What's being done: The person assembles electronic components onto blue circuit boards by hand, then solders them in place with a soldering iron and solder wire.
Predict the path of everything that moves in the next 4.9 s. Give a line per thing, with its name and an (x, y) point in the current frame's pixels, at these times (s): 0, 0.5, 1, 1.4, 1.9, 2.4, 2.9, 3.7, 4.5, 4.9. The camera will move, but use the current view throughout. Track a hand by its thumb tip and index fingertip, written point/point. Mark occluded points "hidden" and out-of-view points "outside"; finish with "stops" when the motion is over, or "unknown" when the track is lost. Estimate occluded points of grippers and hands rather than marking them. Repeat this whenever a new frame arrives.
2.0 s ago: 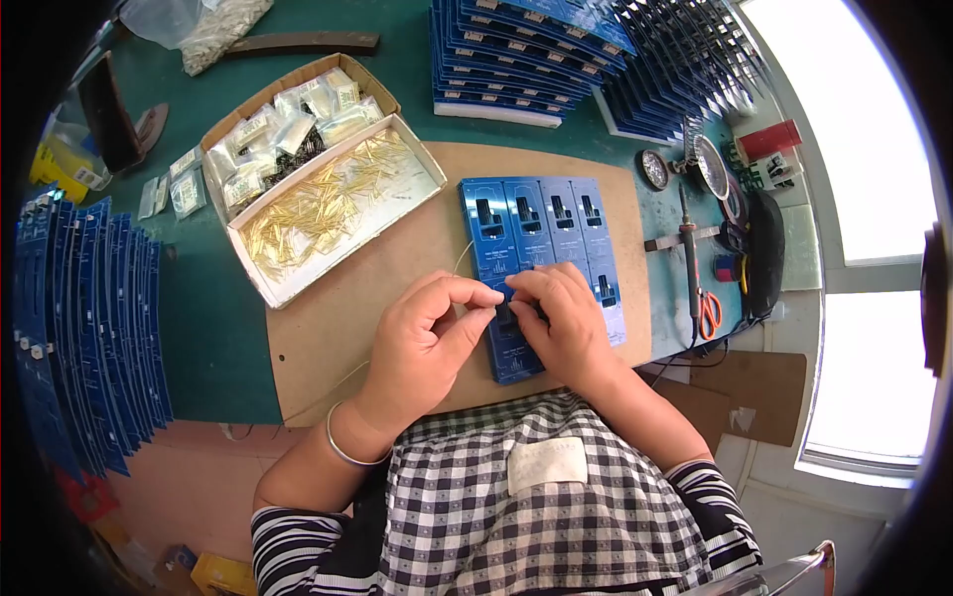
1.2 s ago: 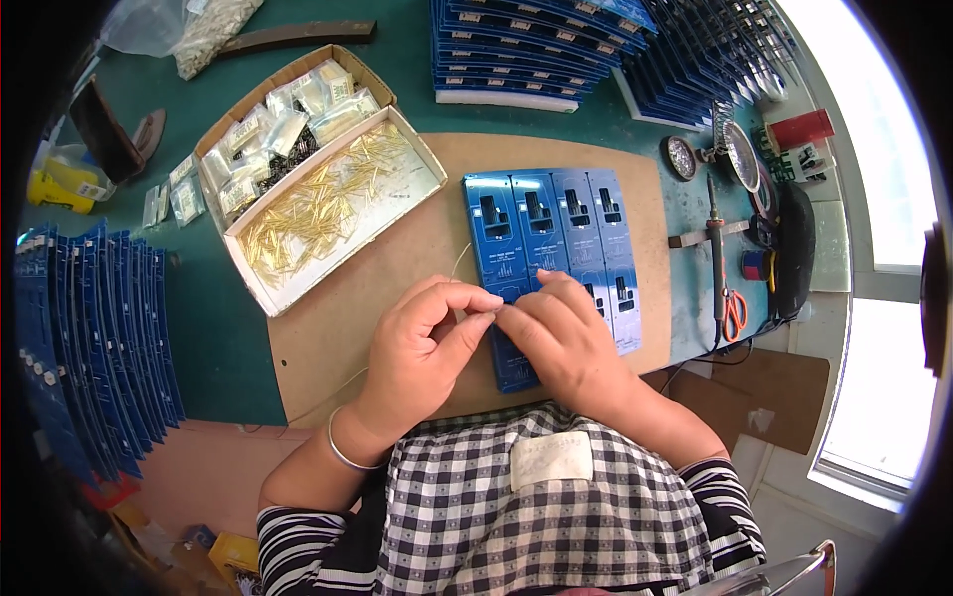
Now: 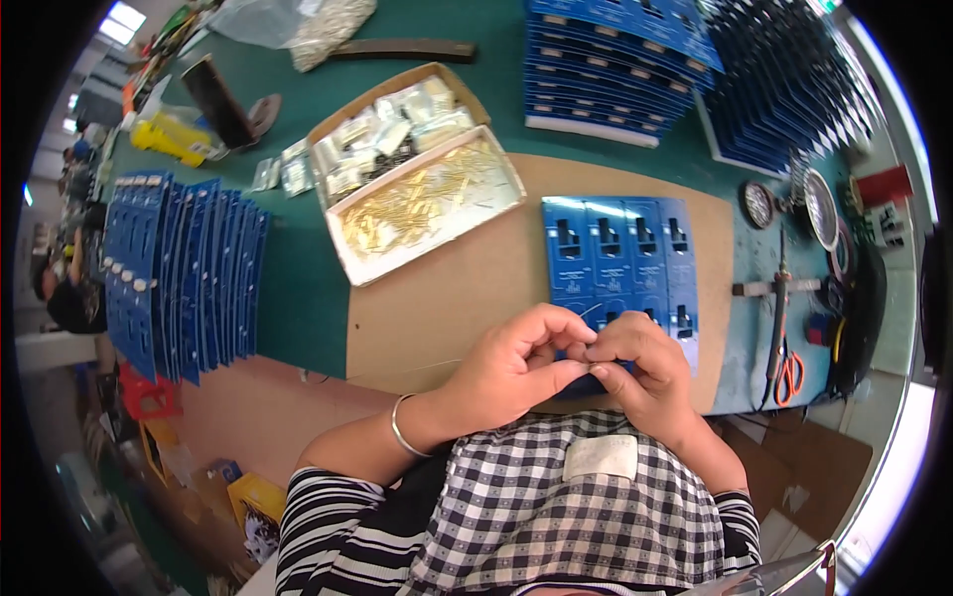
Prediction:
thin solder wire: (588, 310) hidden hidden hidden hidden (519, 263) (525, 291) (548, 304) (525, 297) (528, 298)
small bunch of gold pins: hidden hidden hidden (387, 158) (465, 235) (557, 332) (557, 347) (565, 362) (560, 353) (562, 350)
left hand: (579, 365)/(583, 339) (423, 266)/(427, 237) (407, 193)/(398, 190) (387, 164)/(388, 167) (339, 421)/(340, 414) (550, 339)/(547, 331) (551, 352)/(553, 351) (564, 368)/(564, 362) (552, 356)/(560, 340) (555, 358)/(566, 341)
right hand: (583, 377)/(586, 355) (619, 345)/(624, 342) (616, 346)/(621, 343) (619, 335)/(621, 330) (615, 334)/(616, 330) (591, 333)/(592, 329) (591, 334)/(593, 325) (578, 373)/(575, 352) (655, 330)/(647, 316) (630, 326)/(616, 305)

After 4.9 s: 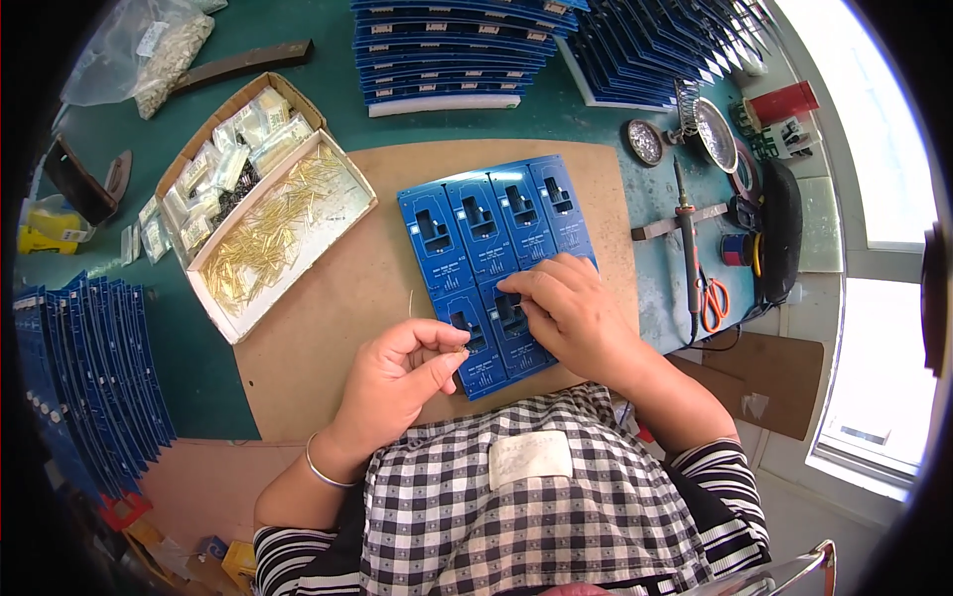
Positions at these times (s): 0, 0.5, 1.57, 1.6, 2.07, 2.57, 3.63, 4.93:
right hand: (530, 303)/(508, 286) (528, 303)/(504, 285) (519, 337)/(515, 321) (513, 345)/(509, 331) (485, 362)/(487, 351) (564, 300)/(571, 296) (559, 295)/(565, 290) (552, 327)/(555, 288)

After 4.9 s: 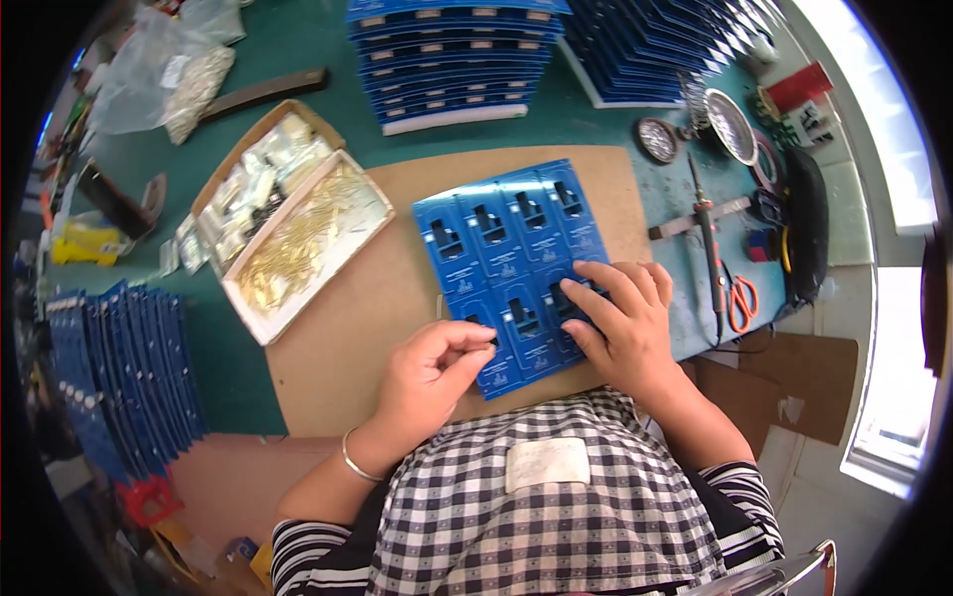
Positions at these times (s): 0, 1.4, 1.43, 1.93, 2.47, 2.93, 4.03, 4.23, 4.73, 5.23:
thin solder wire: (439, 307) (432, 306) (432, 306) (433, 306) (450, 309) (470, 307) hidden hidden hidden hidden
small bunch of gold pins: (490, 346) (484, 344) (484, 343) (484, 345) (501, 349) (515, 354) (474, 331) (472, 330) (489, 336) hidden
left hand: (482, 354)/(484, 336) (479, 354)/(479, 341) (480, 353)/(480, 339) (481, 351)/(472, 338) (497, 359)/(494, 331) (508, 365)/(513, 326) (467, 339)/(466, 326) (463, 336)/(460, 324) (475, 334)/(473, 327) (407, 316)/(411, 297)
right hand: (566, 329)/(568, 290) (537, 310)/(539, 302) (537, 310)/(540, 302) (539, 320)/(534, 305) (525, 351)/(522, 339) (525, 354)/(527, 348) (602, 284)/(607, 275) (599, 287)/(604, 277) (547, 329)/(551, 308) (571, 318)/(576, 310)

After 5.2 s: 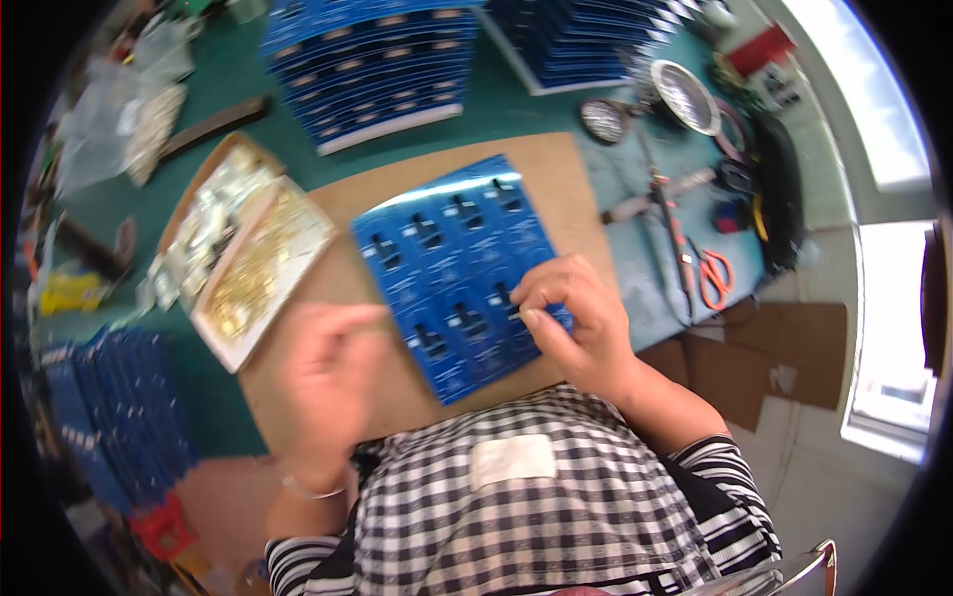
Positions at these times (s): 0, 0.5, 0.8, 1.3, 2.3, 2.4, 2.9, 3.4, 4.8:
thin solder wire: hidden hidden hidden hidden hidden hidden hidden (409, 296) (439, 324)
small bunch of gold pins: hidden hidden hidden (236, 281) (208, 269) (208, 266) (361, 324) (450, 333) (466, 371)
left hand: (361, 332)/(362, 313) (237, 295)/(233, 282) (231, 288)/(226, 285) (225, 284)/(224, 270) (201, 275)/(198, 260) (201, 273)/(198, 259) (335, 324)/(331, 296) (442, 341)/(436, 317) (457, 367)/(454, 361)
right hand: (528, 319)/(530, 311) (577, 306)/(580, 300) (575, 303)/(578, 296) (571, 308)/(573, 298) (560, 352)/(566, 296) (560, 355)/(569, 290) (543, 339)/(538, 296) (471, 336)/(468, 326) (518, 316)/(521, 314)

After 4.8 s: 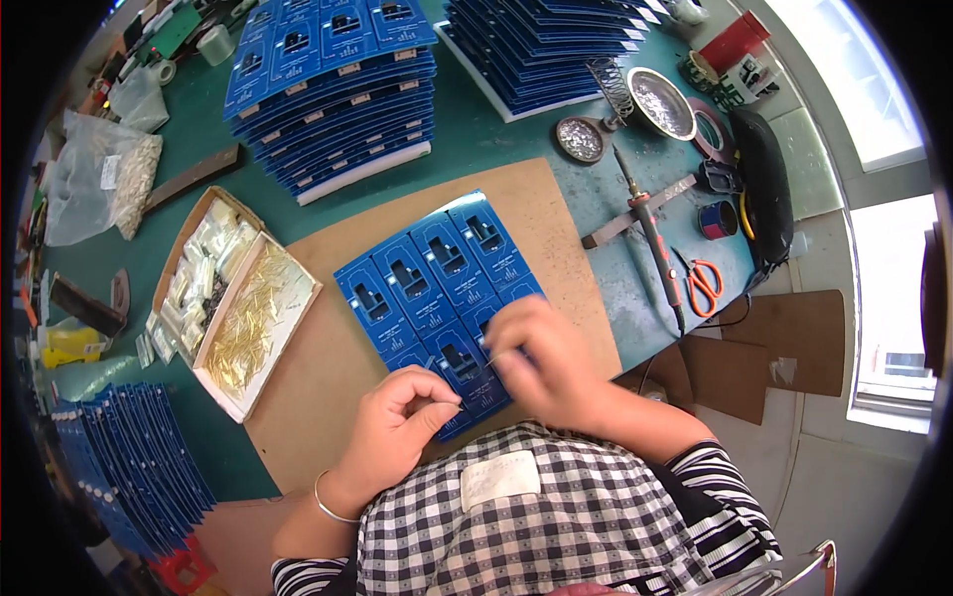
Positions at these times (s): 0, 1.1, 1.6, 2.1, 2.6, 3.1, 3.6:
small bunch of gold pins: (459, 405) (424, 379) (445, 394) (458, 395) (407, 384) stops
left hand: (450, 402)/(446, 396) (410, 386)/(408, 376) (431, 391)/(432, 386) (445, 399)/(441, 394) (398, 386)/(393, 378) (403, 383)/(396, 378) (407, 386)/(400, 379)
right hand: (503, 350)/(505, 348) (552, 312)/(549, 301) (466, 397)/(462, 379) (493, 375)/(494, 373) (535, 347)/(534, 343) (536, 348)/(532, 343) (527, 346)/(525, 341)

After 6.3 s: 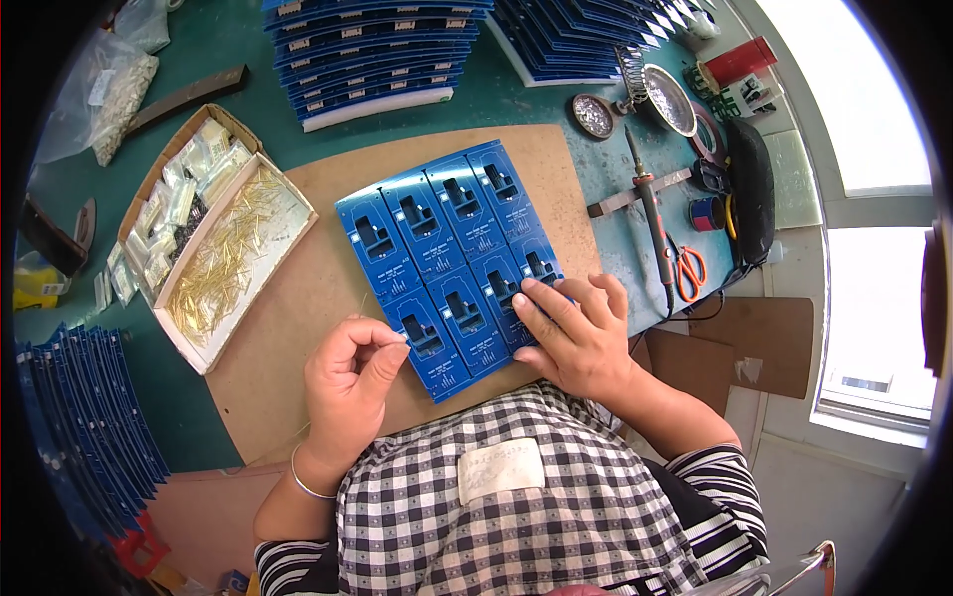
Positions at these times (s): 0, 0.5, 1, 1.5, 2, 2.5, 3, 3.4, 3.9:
thin solder wire: (362, 304) (386, 307) (389, 307) (393, 308) (396, 308) (399, 307) hidden hidden hidden
small bunch of gold pins: (408, 343) (423, 347) (406, 364) (458, 377) (451, 345) (451, 339) hidden hidden hidden
left hand: (404, 345)/(394, 342) (412, 346)/(409, 346) (397, 361)/(392, 367) (447, 376)/(437, 371) (452, 356)/(434, 355) (454, 350)/(432, 349) (214, 272)/(205, 251) (207, 280)/(202, 279) (201, 282)/(195, 265)
right hand: (516, 352)/(522, 300) (525, 346)/(531, 298) (529, 336)/(531, 296) (469, 388)/(472, 361) (451, 347)/(455, 342) (455, 339)/(455, 333) (509, 297)/(510, 293) (493, 315)/(497, 313) (495, 322)/(496, 318)

